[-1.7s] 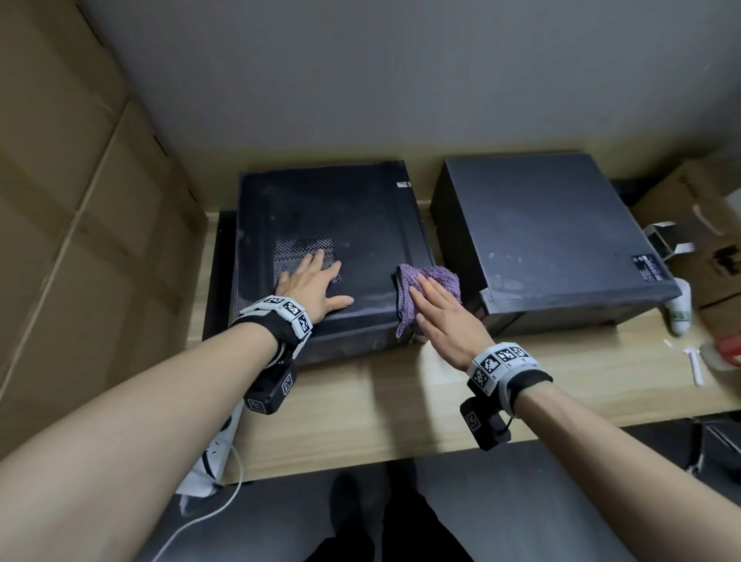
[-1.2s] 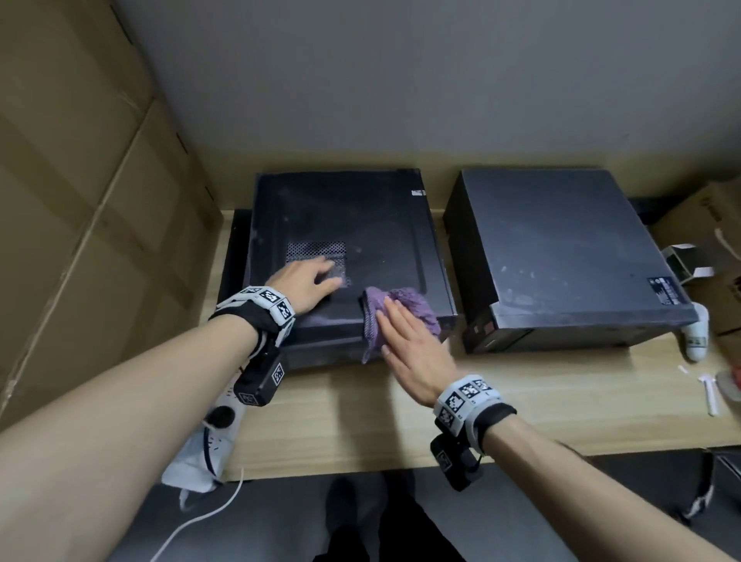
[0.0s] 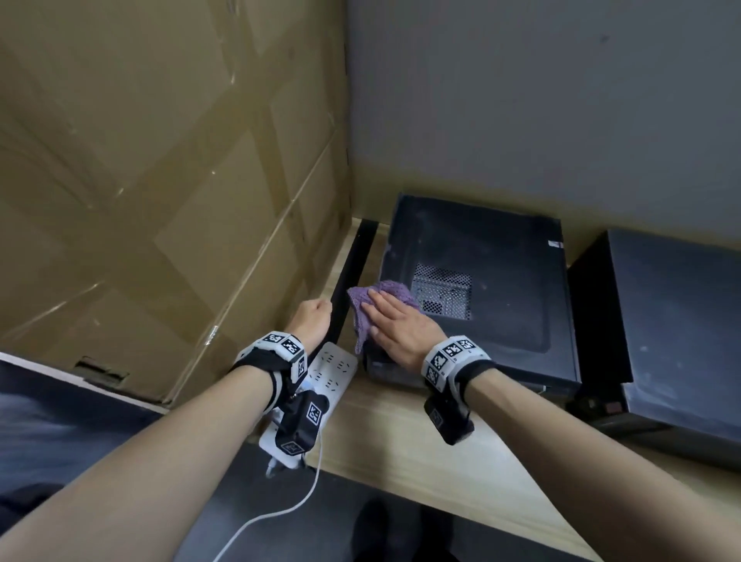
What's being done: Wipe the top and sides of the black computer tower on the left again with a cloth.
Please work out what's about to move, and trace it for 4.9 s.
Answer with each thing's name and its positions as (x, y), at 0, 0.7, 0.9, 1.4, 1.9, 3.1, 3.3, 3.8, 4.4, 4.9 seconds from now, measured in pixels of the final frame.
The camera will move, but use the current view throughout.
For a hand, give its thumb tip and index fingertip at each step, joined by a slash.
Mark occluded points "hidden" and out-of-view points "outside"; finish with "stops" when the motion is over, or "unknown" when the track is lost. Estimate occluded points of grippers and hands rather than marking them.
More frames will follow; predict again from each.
purple cloth: (377, 305) (380, 289) (392, 245) (400, 218) (380, 323) (473, 284) (492, 273) (408, 248) (436, 198) (533, 217)
left hand: (329, 300)/(333, 316) (342, 274)/(350, 288) (342, 262)/(347, 271) (356, 290)/(369, 286) (349, 294)/(352, 298) (392, 290)/(375, 284) (391, 290)/(374, 283) (369, 255)/(368, 260) (408, 254)/(391, 232) (403, 254)/(389, 217)
right hand: (372, 327)/(366, 300) (374, 310)/(367, 286) (386, 262)/(380, 244) (394, 235)/(387, 221) (382, 358)/(363, 336) (459, 301)/(460, 280) (471, 285)/(475, 265) (405, 264)/(397, 244) (430, 206)/(429, 197) (516, 215)/(519, 219)

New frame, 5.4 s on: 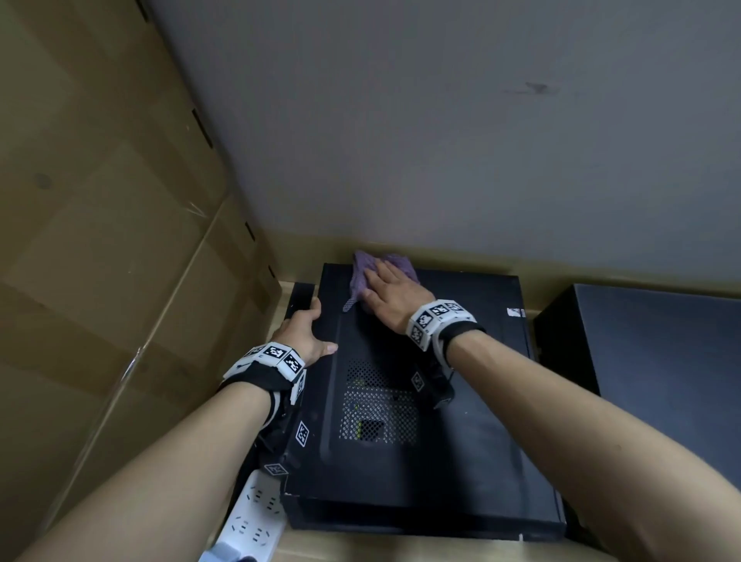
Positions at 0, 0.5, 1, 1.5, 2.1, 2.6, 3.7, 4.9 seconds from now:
purple cloth: (380, 275) (500, 291) (340, 403) (353, 536) (417, 529) (401, 533) (358, 552) (326, 552)
left hand: (336, 347)/(315, 296) (331, 346)/(310, 298) (306, 359)/(308, 374) (313, 453)/(302, 426) (269, 512)/(294, 445) (283, 531)/(303, 460) (311, 545)/(355, 482) (282, 516)/(334, 474)
right hand: (365, 287)/(369, 266) (484, 298)/(493, 281) (332, 429)/(325, 389) outside/(351, 547) (434, 555)/(425, 544) (414, 549)/(408, 551) (376, 543)/(381, 554) (344, 539)/(350, 536)

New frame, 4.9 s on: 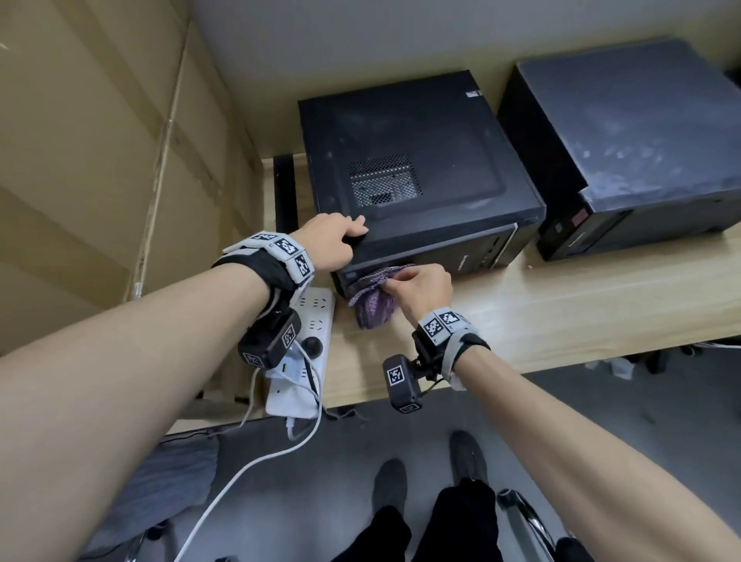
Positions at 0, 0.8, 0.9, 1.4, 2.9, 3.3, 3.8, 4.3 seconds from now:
purple cloth: (374, 297) (340, 293) (338, 296) (455, 287) outside outside (675, 282) (565, 305)
left hand: (332, 249)/(364, 224) (319, 250)/(342, 230) (321, 250)/(343, 232) (331, 252)/(346, 223) (721, 257)/(712, 260) (698, 268)/(712, 274) (657, 256)/(649, 282) (536, 304)/(536, 305)
right hand: (385, 280)/(389, 282) (351, 277)/(357, 282) (348, 283)/(355, 288) (471, 275)/(473, 274) outside outside (689, 294)/(688, 279) (597, 308)/(587, 309)

